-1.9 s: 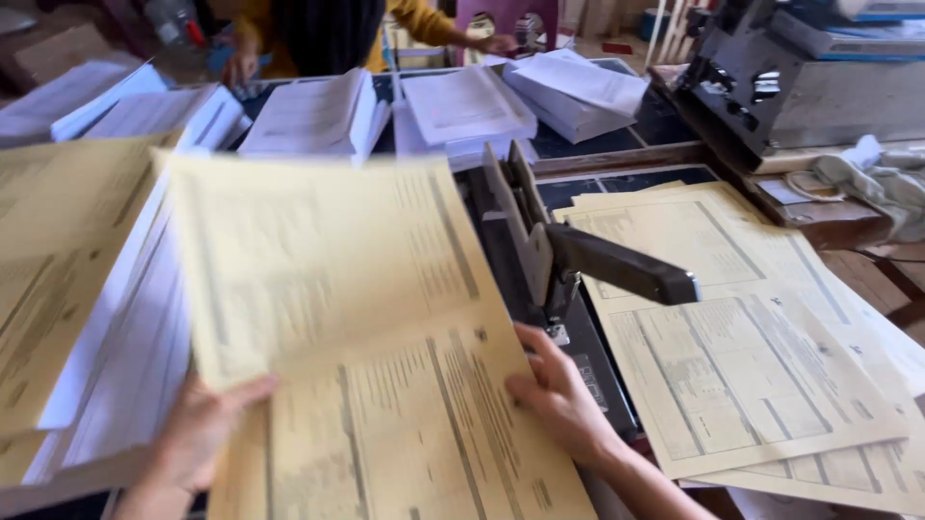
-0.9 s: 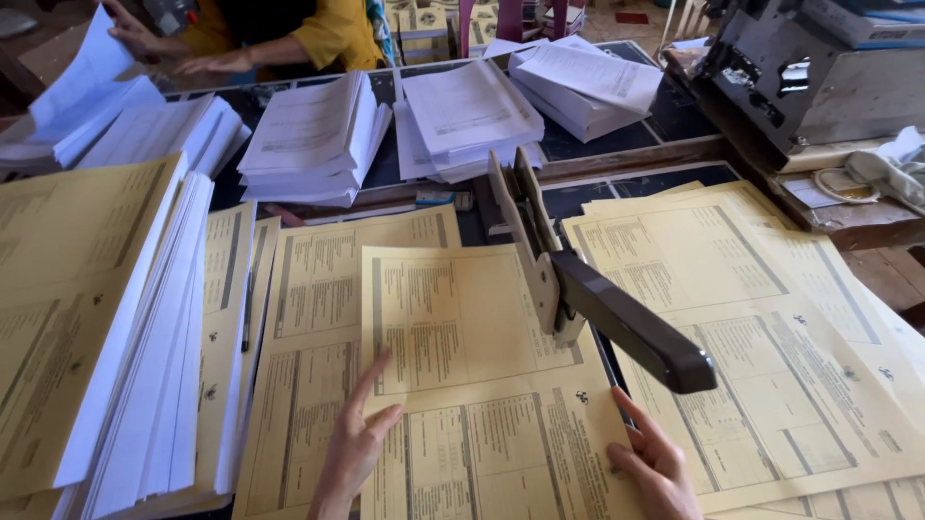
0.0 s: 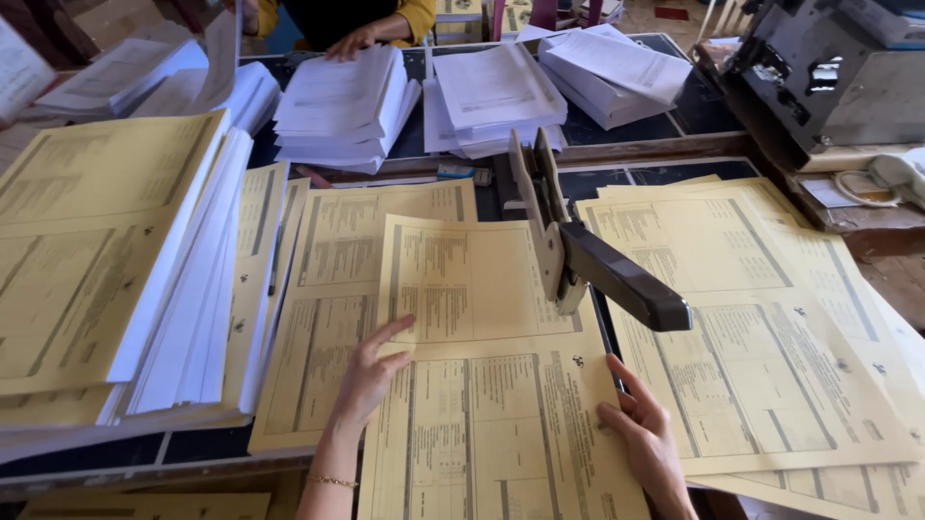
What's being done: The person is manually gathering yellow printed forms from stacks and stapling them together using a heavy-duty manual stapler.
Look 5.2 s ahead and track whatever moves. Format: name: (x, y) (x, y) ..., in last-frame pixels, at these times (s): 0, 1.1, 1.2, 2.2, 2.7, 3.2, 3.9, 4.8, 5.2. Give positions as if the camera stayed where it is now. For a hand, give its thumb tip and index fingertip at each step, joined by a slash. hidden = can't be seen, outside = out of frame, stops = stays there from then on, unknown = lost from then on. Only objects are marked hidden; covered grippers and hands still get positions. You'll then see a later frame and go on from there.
yellow printed form set: (491, 351) (532, 327) (534, 324) (516, 325) (517, 324) (520, 328) (505, 338) (542, 325) (614, 324)
left hand: (413, 358)/(419, 318) (449, 337)/(452, 301) (451, 335)/(454, 300) (435, 336)/(445, 306) (437, 333)/(449, 302) (440, 333)/(449, 304) (440, 333)/(447, 297) (456, 336)/(418, 276) (520, 323)/(497, 274)
right hand: (601, 409)/(612, 355) (646, 380)/(650, 389) (648, 377)/(643, 381) (628, 363)/(623, 346) (692, 305)/(664, 279) (596, 260)/(596, 234) (587, 342)/(580, 266) (643, 362)/(636, 367) (724, 354)/(725, 341)

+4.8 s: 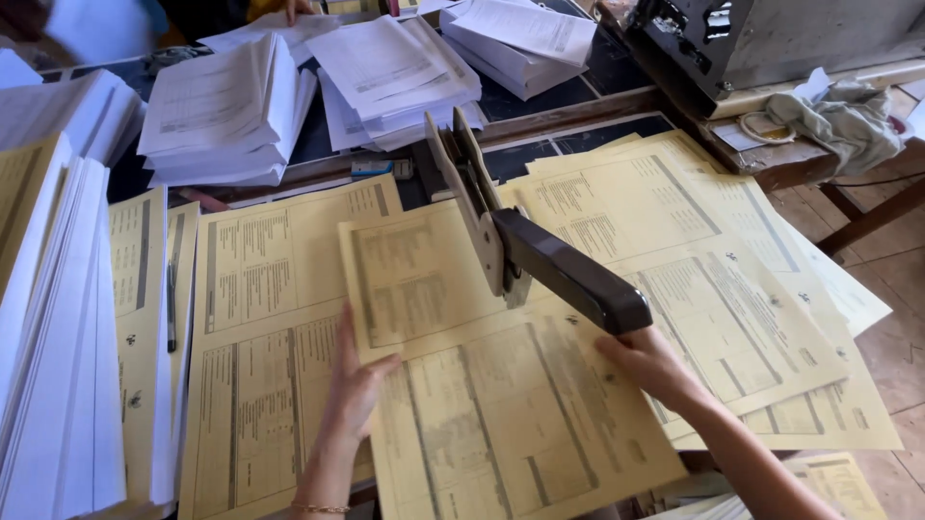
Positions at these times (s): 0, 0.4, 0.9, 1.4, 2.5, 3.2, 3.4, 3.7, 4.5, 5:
yellow printed form set: (491, 325) (566, 311) (561, 308) (556, 314) (559, 306) (663, 281) (652, 277) stops
yellow printed form set: (289, 325) (289, 325) (289, 325) (289, 325) (289, 325) (294, 329) (294, 327) (272, 327) (249, 336) (262, 329)
left hand: (401, 359)/(345, 299) (468, 329)/(435, 279) (459, 336)/(427, 281) (458, 330)/(423, 283) (422, 295)/(395, 287) (402, 296)/(398, 298) (405, 295)/(397, 288) (367, 289)/(356, 263) (353, 332)/(359, 337) (358, 337)/(368, 341)
right hand: (599, 343)/(593, 347) (674, 319)/(672, 305) (692, 318)/(673, 297) (548, 324)/(519, 249) (593, 481)/outside (750, 436)/(757, 499) unknown

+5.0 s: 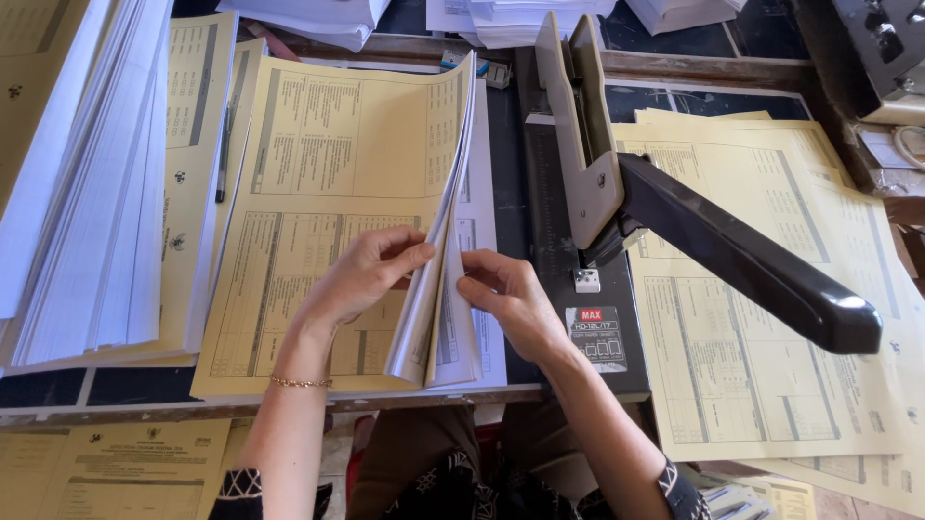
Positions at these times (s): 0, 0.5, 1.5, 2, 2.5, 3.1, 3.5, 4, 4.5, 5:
yellow printed form set: (340, 209) (354, 210) (383, 198) (331, 170) (503, 306) (534, 273) (532, 284) (527, 278) (539, 283) (556, 285)
left hand: (431, 248)/(435, 255) (456, 265)/(455, 250) (249, 194)/(235, 182) (192, 225)/(152, 161) (429, 312)/(411, 302) (452, 289)/(465, 236) (455, 290)/(461, 243) (454, 285)/(456, 244) (459, 285)/(451, 223) (472, 278)/(428, 207)
right hand: (455, 283)/(448, 266) (473, 287)/(463, 272) (535, 221)/(526, 189) (521, 221)/(520, 196) (631, 368)/(638, 312) (646, 326)/(657, 288) (674, 309)/(670, 281) (671, 315)/(688, 212) (650, 324)/(654, 230) (668, 328)/(677, 314)

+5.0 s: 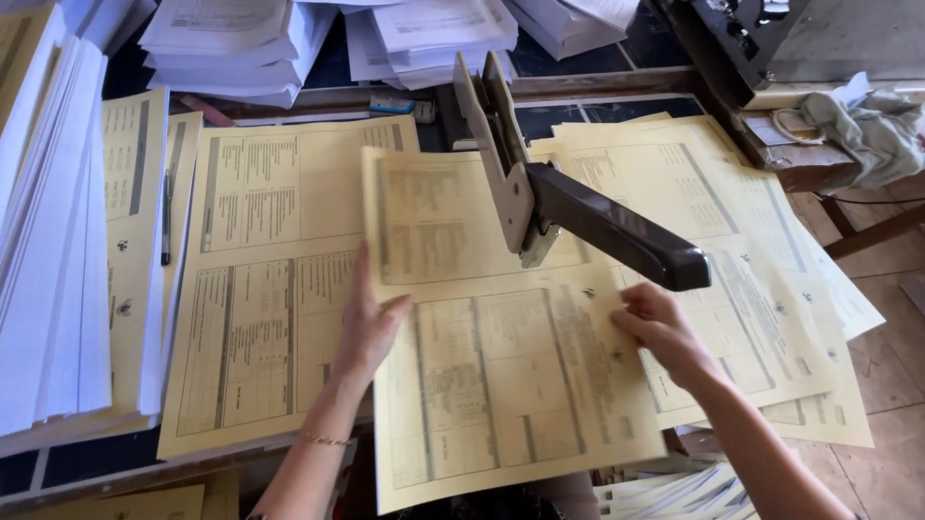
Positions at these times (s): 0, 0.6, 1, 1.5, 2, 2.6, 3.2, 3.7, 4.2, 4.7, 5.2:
yellow printed form set: (499, 289) (571, 279) (568, 272) (559, 276) (564, 267) (567, 277) (683, 289) (659, 245) stops
yellow printed form set: (296, 260) (296, 260) (296, 260) (296, 260) (296, 260) (296, 260) (296, 260) (295, 272) (285, 266) (270, 263) (269, 264)
left hand: (413, 292)/(365, 233) (476, 281)/(442, 237) (476, 281)/(443, 225) (471, 281)/(443, 230) (469, 282)/(443, 234) (440, 254)/(411, 234) (422, 418)/(431, 330) (369, 377)/(378, 350) (371, 381)/(376, 356) (381, 378)/(378, 339) (383, 387)/(378, 344)
right hand: (604, 311)/(611, 298) (677, 297)/(678, 278) (632, 190)/(607, 177) (569, 291)/(576, 201) (549, 319)/(546, 245) (574, 452)/(562, 495) (780, 466)/(771, 460) (663, 443)/(657, 486) (428, 323)/(423, 325) (413, 325)/(399, 319) (410, 327)/(397, 321)

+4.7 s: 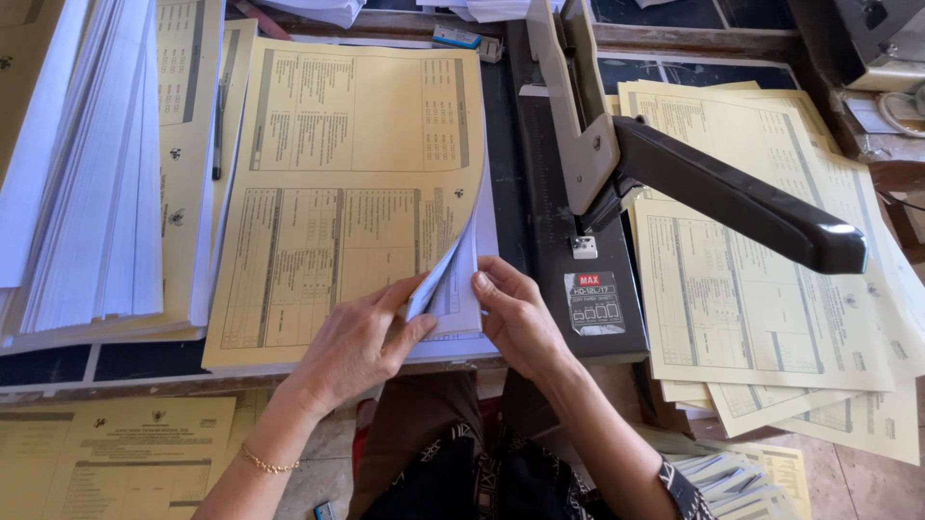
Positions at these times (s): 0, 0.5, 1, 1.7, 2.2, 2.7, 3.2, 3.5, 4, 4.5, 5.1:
yellow printed form set: (354, 183) (353, 183) (357, 181) (355, 181) (357, 182) (357, 183) (357, 182) (357, 182) (359, 184) (362, 193) (427, 326)
left hand: (437, 323)/(436, 284) (439, 333)/(435, 289) (431, 327)/(428, 294) (432, 323)/(441, 294) (440, 312)/(432, 290) (445, 330)/(440, 290) (444, 329)/(438, 298) (431, 320)/(424, 313) (436, 321)/(436, 302) (433, 331)/(444, 301) (309, 403)/(270, 382)
right hand: (472, 274)/(455, 267) (469, 275)/(453, 268) (459, 268)/(456, 266) (469, 272)/(459, 269) (472, 279)/(455, 266) (472, 278)/(454, 266) (471, 279)/(456, 264) (486, 289)/(492, 234) (481, 284)/(482, 264) (513, 242)/(488, 252) (545, 338)/(528, 302)

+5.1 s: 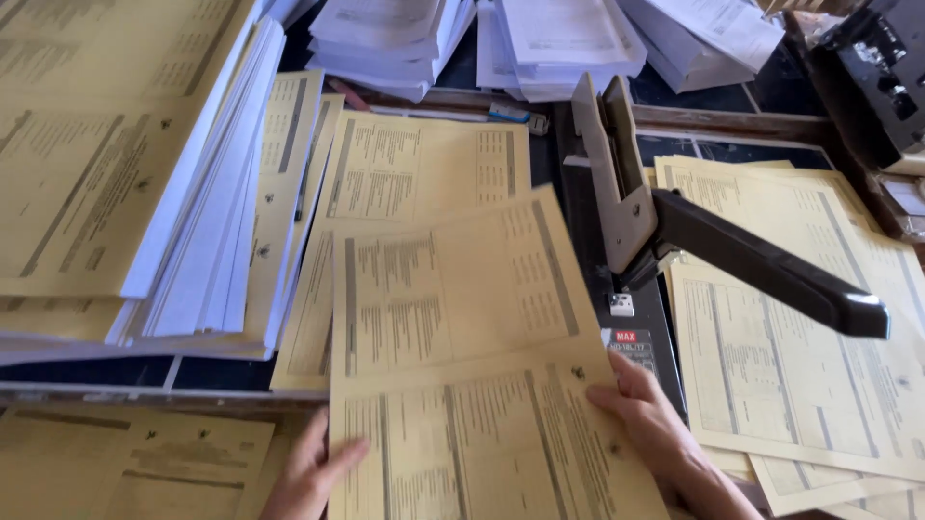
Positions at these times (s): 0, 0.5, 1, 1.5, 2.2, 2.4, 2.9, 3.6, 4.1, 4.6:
yellow printed form set: (470, 373) (425, 251) (481, 336) (572, 305) (571, 304) (568, 304) (567, 302) (579, 308) (639, 311) (671, 316)
left hand: (362, 433)/(323, 412) (290, 323)/(250, 241) (391, 344)/(388, 321) (487, 308)/(465, 272) (490, 315)/(502, 270) (496, 312)/(505, 271) (496, 311)/(507, 267) (498, 313)/(461, 240) (545, 306)/(508, 241) (566, 296)/(543, 252)
right hand: (586, 393)/(569, 357) (603, 268)/(607, 227) (608, 373)/(598, 337) (692, 338)/(692, 319) (744, 301)/(729, 291) (776, 219)/(750, 208) (684, 335)/(704, 246) (730, 263)/(703, 211) (748, 367)/(757, 346) (793, 364)/(793, 369)

